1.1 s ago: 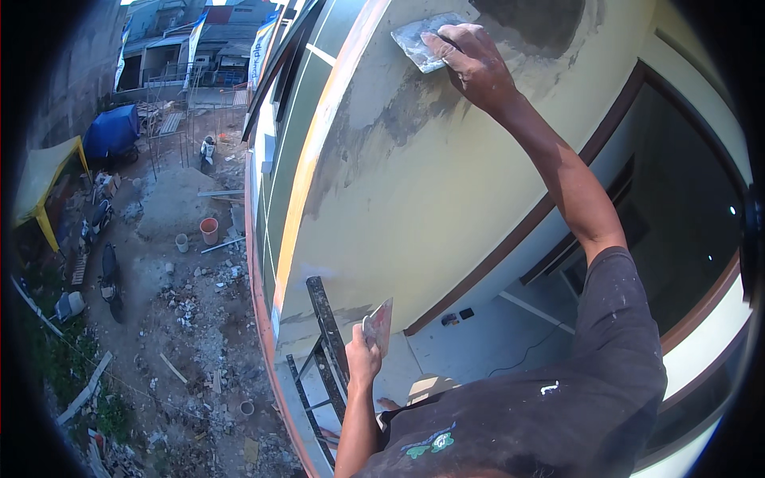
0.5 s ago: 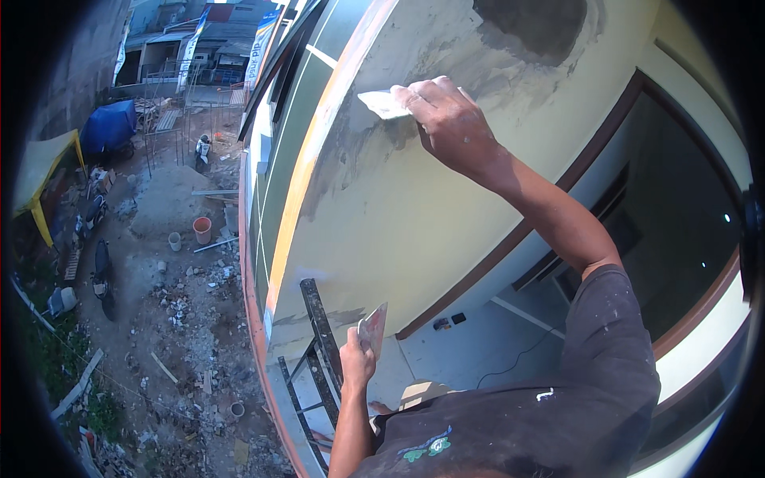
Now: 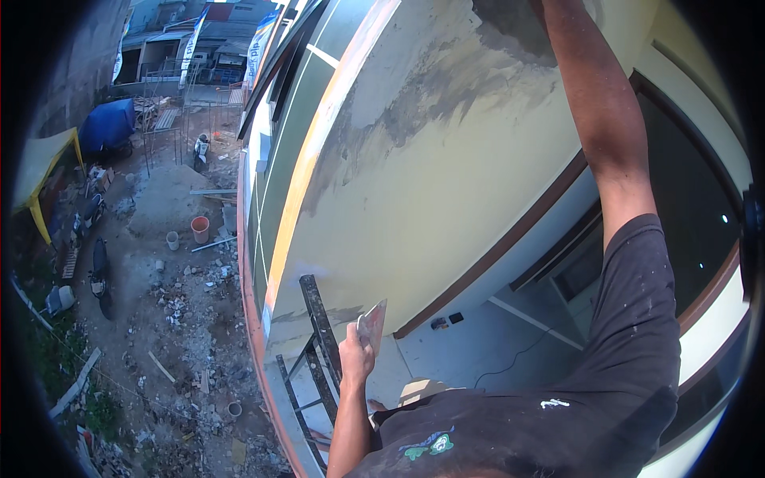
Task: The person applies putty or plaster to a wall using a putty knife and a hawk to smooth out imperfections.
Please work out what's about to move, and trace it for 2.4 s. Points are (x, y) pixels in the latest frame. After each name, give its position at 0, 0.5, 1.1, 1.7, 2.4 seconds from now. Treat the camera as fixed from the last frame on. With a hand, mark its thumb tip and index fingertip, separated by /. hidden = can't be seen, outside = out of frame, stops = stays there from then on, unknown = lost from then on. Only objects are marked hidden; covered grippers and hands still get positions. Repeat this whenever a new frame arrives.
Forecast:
small plaster-covered putty scraper: (343, 171) (307, 239) (454, 313) (449, 342) (364, 346)
wide red plaster hawk: (372, 326) (370, 325) (413, 315) (420, 361) outside
left hand: (365, 334)/(360, 328) (362, 333)/(358, 326) (402, 317)/(409, 314) (413, 366)/(403, 354) outside
right hand: (417, 6)/outside (319, 236)/(308, 217) (467, 314)/(465, 310) (461, 346)/(456, 343) (379, 347)/(364, 336)

